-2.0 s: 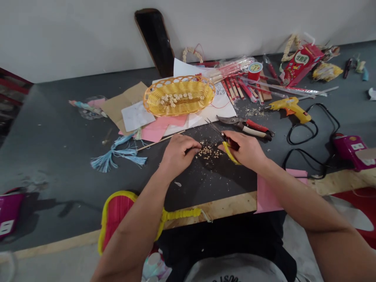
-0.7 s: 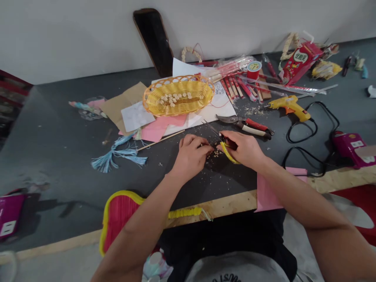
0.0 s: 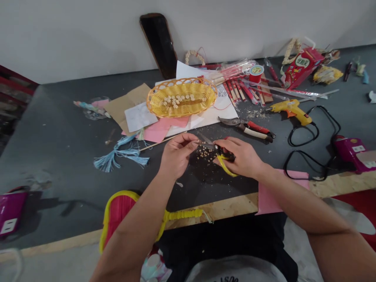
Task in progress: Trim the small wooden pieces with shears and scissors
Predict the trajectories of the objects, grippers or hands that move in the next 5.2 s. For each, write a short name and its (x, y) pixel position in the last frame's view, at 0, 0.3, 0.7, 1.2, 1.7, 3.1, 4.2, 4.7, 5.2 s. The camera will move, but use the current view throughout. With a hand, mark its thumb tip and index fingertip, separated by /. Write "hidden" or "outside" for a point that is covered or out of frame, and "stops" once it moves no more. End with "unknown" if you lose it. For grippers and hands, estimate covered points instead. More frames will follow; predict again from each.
yellow and red handled scissors: (217, 151) (215, 151) (215, 151) (216, 153) (215, 152) (216, 153) (215, 152) (215, 152) (229, 139)
left hand: (202, 143)/(197, 141) (205, 147)/(199, 143) (205, 147)/(195, 140) (203, 146)/(187, 138) (205, 149)/(189, 138) (206, 148)/(187, 138) (206, 148)/(187, 138) (206, 148)/(188, 140) (202, 150)/(197, 140)
right hand: (215, 159)/(213, 145) (212, 161)/(211, 147) (212, 162)/(212, 148) (213, 163)/(211, 150) (212, 164)/(211, 149) (211, 165)/(212, 149) (211, 165)/(212, 147) (213, 162)/(213, 148) (222, 147)/(223, 134)

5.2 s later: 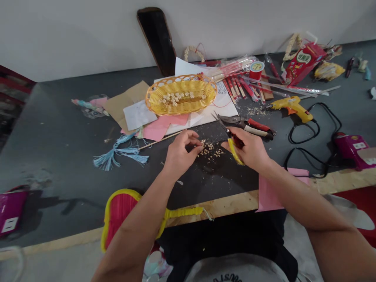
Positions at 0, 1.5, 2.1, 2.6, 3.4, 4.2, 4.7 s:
yellow and red handled scissors: (229, 136) (224, 142) (224, 141) (223, 142) (218, 148) (215, 151) (213, 151)
left hand: (201, 148)/(197, 138) (194, 142)/(198, 142) (199, 140)/(201, 141) (194, 137)/(194, 134) (200, 141)/(193, 135) (202, 145)/(192, 135) (201, 144)/(190, 135)
right hand: (221, 144)/(223, 132) (219, 149)/(220, 138) (219, 149)/(220, 138) (219, 150)/(219, 139) (215, 156)/(215, 143) (210, 161)/(210, 147) (209, 162)/(209, 147)

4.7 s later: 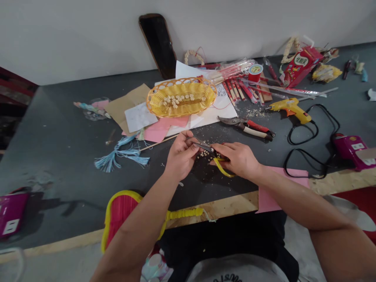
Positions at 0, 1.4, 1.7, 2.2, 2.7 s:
yellow and red handled scissors: (214, 152) (254, 109) (268, 91) (251, 98) (257, 104)
small wooden piece: (199, 145) (192, 135) (194, 134) (191, 133) hidden
left hand: (202, 145)/(191, 137) (192, 137)/(192, 135) (193, 137)/(194, 136) (190, 136)/(191, 132) (168, 117)/(185, 116)
right hand: (210, 163)/(210, 148) (249, 119)/(253, 98) (270, 98)/(267, 83) (252, 105)/(250, 96) (199, 123)/(192, 95)

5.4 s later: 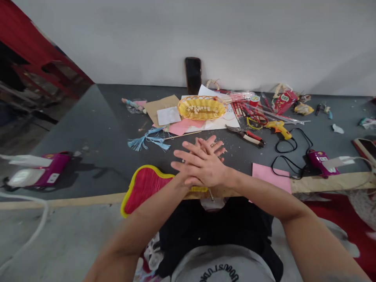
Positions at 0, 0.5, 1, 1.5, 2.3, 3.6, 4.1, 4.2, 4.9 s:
yellow woven basket: (201, 108) (201, 108) (201, 106) (205, 94) (197, 105) stops
brown paper sheet: (160, 107) (160, 107) (162, 105) (164, 107) (160, 106) (161, 117) stops
small white paper: (168, 116) (168, 116) (170, 113) (182, 109) hidden hidden hidden hidden hidden
pink paper sheets: (185, 126) (185, 126) (187, 124) (192, 121) (186, 125) (195, 123) stops
left hand: (200, 141)/(205, 131) (175, 126)/(174, 119) (172, 129)/(173, 123) (183, 127)/(182, 117) (174, 129)/(174, 120) (187, 136)/(186, 129) (205, 134)/(203, 137) (201, 139)/(206, 138) (204, 145)/(213, 144)
right hand: (187, 174)/(180, 154) (218, 129)/(214, 115) (214, 115)/(210, 115) (218, 107)/(216, 106) (213, 120)/(207, 109) (229, 127)/(225, 119) (244, 137)/(235, 135) (241, 137)/(232, 136) (229, 145)/(219, 144)

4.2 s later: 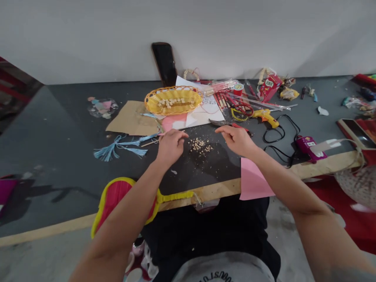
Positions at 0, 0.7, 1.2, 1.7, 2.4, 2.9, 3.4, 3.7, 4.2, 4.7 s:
pile of small wooden pieces: (201, 146) (201, 146) (201, 146) (201, 146) (207, 147) (210, 147) stops
left hand: (182, 140)/(188, 138) (186, 146)/(196, 143) (183, 145)/(192, 140) (188, 145)/(189, 141) (179, 138)/(185, 132) (194, 148)/(195, 144) (197, 151)/(196, 152) (194, 146)/(197, 147) stops
right hand: (224, 134)/(215, 132) (215, 143)/(204, 143) (215, 142)/(203, 142) (209, 149)/(209, 140) (191, 154)/(185, 147) (214, 146)/(210, 147) (215, 148)/(214, 149) (206, 149)/(205, 152) (197, 142)/(194, 144) (199, 141)/(202, 142)

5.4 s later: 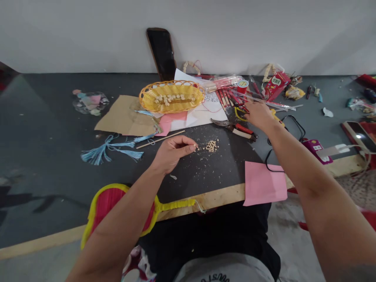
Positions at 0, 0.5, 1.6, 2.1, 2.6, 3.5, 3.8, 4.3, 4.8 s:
yellow and red handled scissors: (243, 108) (241, 100) (207, 151) (206, 152) (206, 152) (207, 150) (207, 152) (219, 139) (224, 132)
right hand: (245, 114)/(244, 109) (244, 112)/(244, 90) (206, 159)/(202, 146) (205, 163)/(203, 146) (204, 164)/(202, 147) (205, 163)/(203, 146) (208, 162)/(203, 148) (216, 146)/(215, 132) (226, 140)/(219, 128)

